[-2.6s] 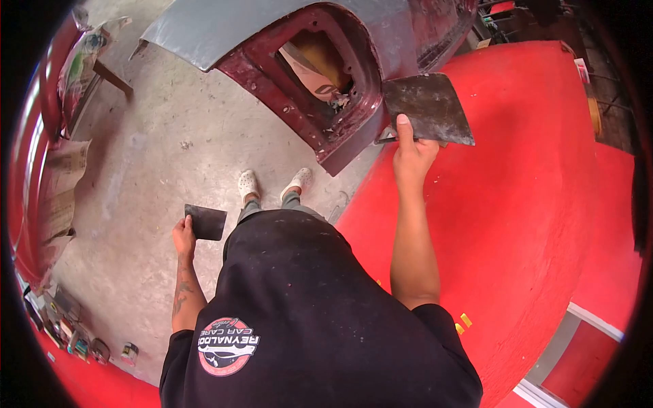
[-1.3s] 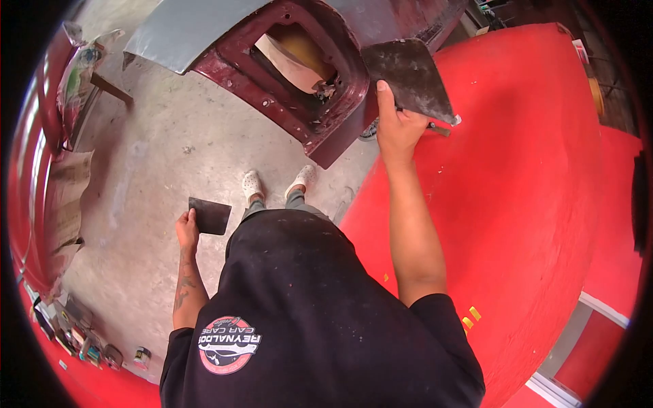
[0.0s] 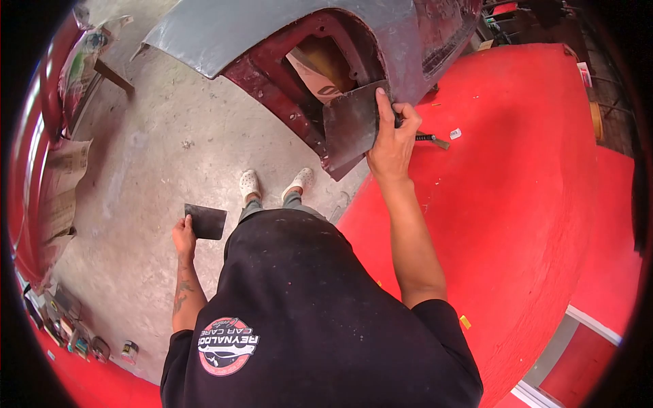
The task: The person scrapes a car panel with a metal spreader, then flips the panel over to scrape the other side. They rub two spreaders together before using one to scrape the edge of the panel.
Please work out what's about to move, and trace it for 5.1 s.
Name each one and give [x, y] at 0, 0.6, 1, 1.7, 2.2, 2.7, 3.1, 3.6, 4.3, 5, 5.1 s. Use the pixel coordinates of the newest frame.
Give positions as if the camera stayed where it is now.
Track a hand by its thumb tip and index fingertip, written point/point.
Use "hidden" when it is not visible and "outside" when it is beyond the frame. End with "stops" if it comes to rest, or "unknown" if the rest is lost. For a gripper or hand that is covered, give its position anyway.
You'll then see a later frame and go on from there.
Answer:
large metal spreader: [354, 122] [351, 118] [347, 115] [350, 113] [349, 116] [347, 116] [431, 110] [427, 70] [441, 72] [432, 52] [432, 50]
right hand: [380, 124]/[380, 92] [365, 117]/[381, 86] [350, 117]/[385, 86] [350, 116]/[385, 83] [355, 115]/[385, 82] [355, 114]/[382, 80] [403, 109]/[407, 102] [401, 78]/[398, 80] [410, 79]/[408, 80] [398, 63]/[400, 64] [399, 62]/[400, 62]

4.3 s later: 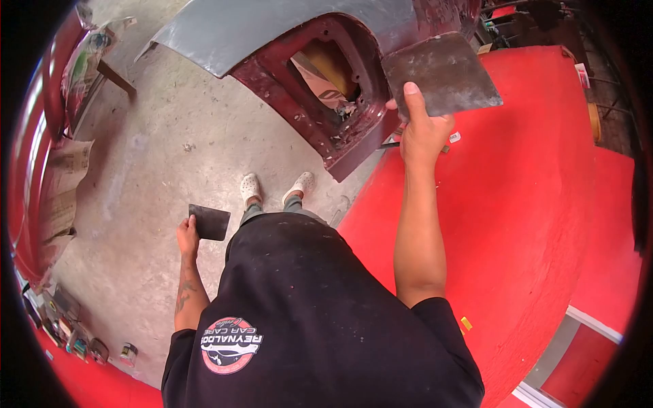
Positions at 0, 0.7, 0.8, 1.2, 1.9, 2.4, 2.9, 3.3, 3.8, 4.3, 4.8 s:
large metal spreader: [441, 75] [433, 56] [433, 54] [431, 42] [424, 31] [442, 42] [434, 57] [416, 56] [406, 54] [409, 46] [448, 73]
right hand: [411, 82]/[409, 84] [400, 67]/[402, 67] [401, 65]/[402, 66] [393, 57]/[393, 61] [385, 43]/[388, 46] [399, 51]/[401, 52] [395, 63]/[398, 65] [389, 56]/[394, 54] [387, 58]/[393, 50] [388, 50]/[394, 40] [404, 65]/[407, 61]

